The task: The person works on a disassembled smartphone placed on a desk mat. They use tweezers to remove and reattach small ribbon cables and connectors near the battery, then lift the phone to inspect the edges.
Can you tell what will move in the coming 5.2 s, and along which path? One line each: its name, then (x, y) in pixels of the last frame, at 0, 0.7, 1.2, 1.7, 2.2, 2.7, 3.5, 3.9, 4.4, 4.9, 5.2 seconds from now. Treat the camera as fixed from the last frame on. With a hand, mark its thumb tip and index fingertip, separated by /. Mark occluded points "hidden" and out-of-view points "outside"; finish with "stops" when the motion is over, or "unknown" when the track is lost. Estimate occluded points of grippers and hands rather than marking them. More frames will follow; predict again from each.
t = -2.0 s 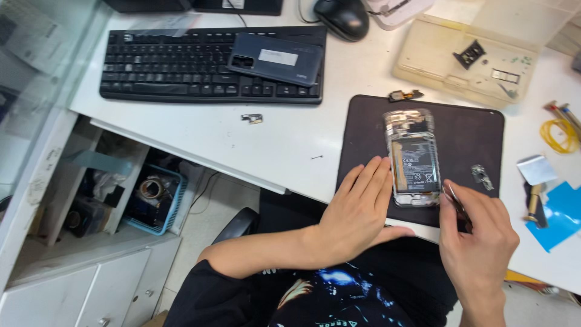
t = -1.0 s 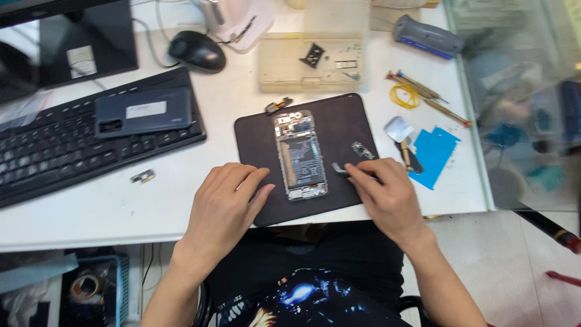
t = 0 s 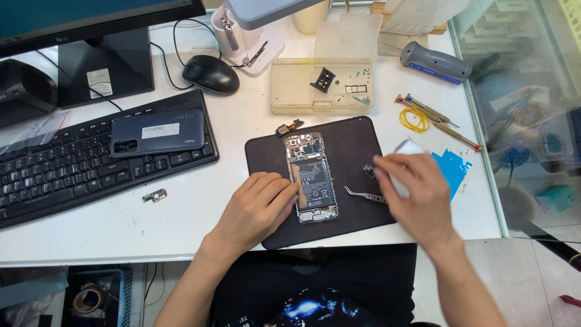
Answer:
small dark circuit board: (369, 171) (369, 171) (369, 171) (369, 171) (369, 171) (369, 171) (369, 171) (369, 171) (366, 176) (341, 211) (324, 235)
tiny black phone part: (337, 83) (335, 82) (325, 142) (313, 210) (315, 211) hidden hidden hidden hidden hidden hidden
left hand: (294, 198)/(296, 186) (285, 197)/(289, 183) (293, 207)/(294, 195) (293, 212)/(293, 199) (304, 226)/(308, 212) (306, 223)/(313, 209) (309, 228)/(314, 213) (307, 233)/(310, 215) (295, 212)/(293, 201) (306, 229)/(303, 202) (317, 247)/(314, 219)
right hand: (378, 173)/(378, 159) (341, 83)/(343, 81) (336, 189)/(336, 182) (314, 216)/(321, 210) (324, 223)/(324, 210) (327, 229)/(324, 219) (331, 232)/(327, 222) (334, 232)/(332, 221) (360, 184)/(369, 168) (347, 213)/(345, 201) (328, 242)/(328, 227)

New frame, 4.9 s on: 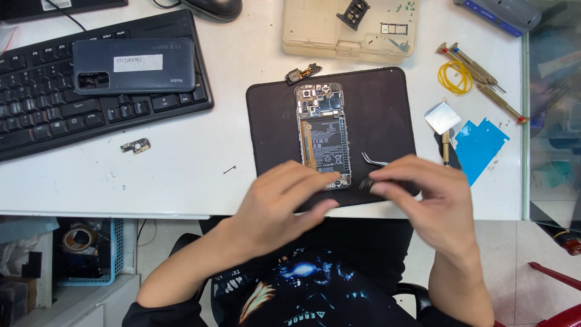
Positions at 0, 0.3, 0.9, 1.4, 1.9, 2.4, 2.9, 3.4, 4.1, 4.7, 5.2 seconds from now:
small dark circuit board: (368, 183) (346, 211) (339, 210) (328, 186) (325, 184) (322, 187) (321, 185) (335, 184) (335, 194) (334, 193) (337, 187)
left hand: (330, 208)/(330, 178) (343, 230)/(345, 201) (328, 215)/(335, 201) (316, 189)/(320, 183) (314, 189)/(318, 187) (314, 189)/(316, 188) (316, 188)/(318, 187) (328, 188)/(328, 182) (330, 193)/(334, 188) (332, 210)/(330, 190) (322, 201)/(329, 188)
right hand: (378, 189)/(377, 175) (350, 219)/(351, 202) (340, 229)/(342, 217) (347, 198)/(346, 177) (343, 192)/(347, 171) (345, 191)/(347, 177) (372, 167)/(380, 164) (364, 185)/(364, 176) (337, 210)/(342, 193) (341, 202)/(347, 191) (340, 198)/(342, 180)

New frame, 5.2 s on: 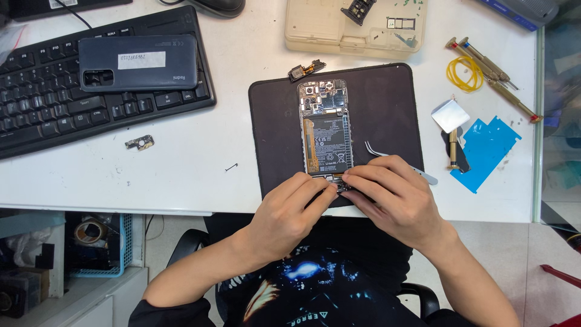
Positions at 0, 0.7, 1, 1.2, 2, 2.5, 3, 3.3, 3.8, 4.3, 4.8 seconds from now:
left hand: (325, 199)/(333, 186) (326, 194)/(334, 182) (331, 194)/(336, 180) (338, 194)/(332, 180) (331, 194)/(330, 182) (321, 195)/(328, 180) (325, 196)/(324, 184) (321, 198)/(328, 182) (321, 196)/(325, 183) (326, 197)/(333, 180) (328, 198)/(333, 182)
right hand: (344, 196)/(345, 178) (352, 195)/(352, 176) (353, 195)/(352, 185) (354, 194)/(349, 184) (352, 194)/(350, 186) (349, 191)/(347, 180) (352, 194)/(336, 182) (354, 194)/(337, 180) (353, 196)/(347, 181) (352, 200)/(344, 181) (361, 198)/(356, 182)

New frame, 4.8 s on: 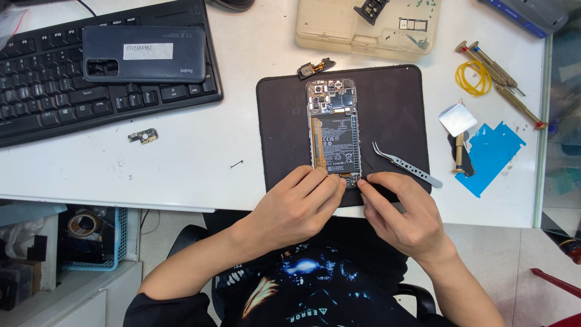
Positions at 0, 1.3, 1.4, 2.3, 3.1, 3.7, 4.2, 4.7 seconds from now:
left hand: (334, 197)/(340, 181) (333, 197)/(340, 180) (332, 198)/(338, 181) (330, 198)/(337, 181) (339, 206)/(333, 190) stops
right hand: (366, 197)/(363, 182) (358, 193)/(360, 178) (359, 193)/(359, 178) (360, 190)/(357, 179) (358, 193)/(352, 179) (353, 196)/(347, 179) (354, 197)/(346, 177) (345, 197)/(340, 180)

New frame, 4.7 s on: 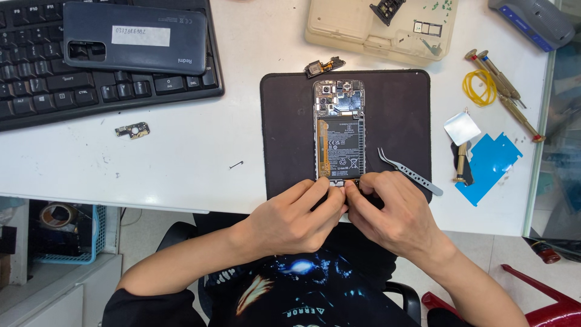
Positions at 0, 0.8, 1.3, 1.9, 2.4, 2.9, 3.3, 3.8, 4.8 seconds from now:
left hand: (344, 212)/(337, 195) (344, 212)/(337, 195) (344, 209)/(337, 194) (342, 210)/(332, 195) (338, 203)/(340, 189) (342, 203)/(349, 179) (337, 205)/(356, 186) (327, 209)/(342, 194) (321, 204)/(333, 186)
right hand: (350, 201)/(347, 184) (355, 203)/(351, 185) (358, 201)/(349, 183) (361, 199)/(353, 183) (354, 196)/(352, 185) (377, 192)/(374, 180) (401, 195)/(402, 188) (374, 205)/(369, 196) (356, 201)/(350, 185)

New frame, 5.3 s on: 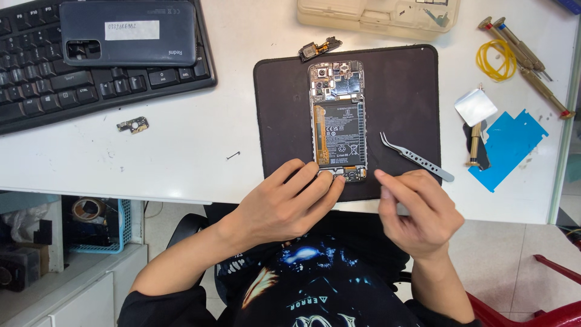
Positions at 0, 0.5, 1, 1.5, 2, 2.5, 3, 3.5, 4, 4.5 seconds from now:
left hand: (326, 196)/(340, 178) (325, 198)/(339, 180) (326, 200)/(339, 182) (329, 203)/(338, 186) (334, 198)/(352, 179) (337, 199)/(349, 183) (336, 196)/(352, 179) (336, 197)/(351, 181) stops
right hand: (386, 183)/(382, 171) (390, 180)/(394, 169) (378, 169)/(373, 160) (372, 189)/(367, 171) (372, 189)/(366, 174) (373, 188)/(367, 175) (372, 188)/(368, 178) (370, 189)/(363, 175) stops

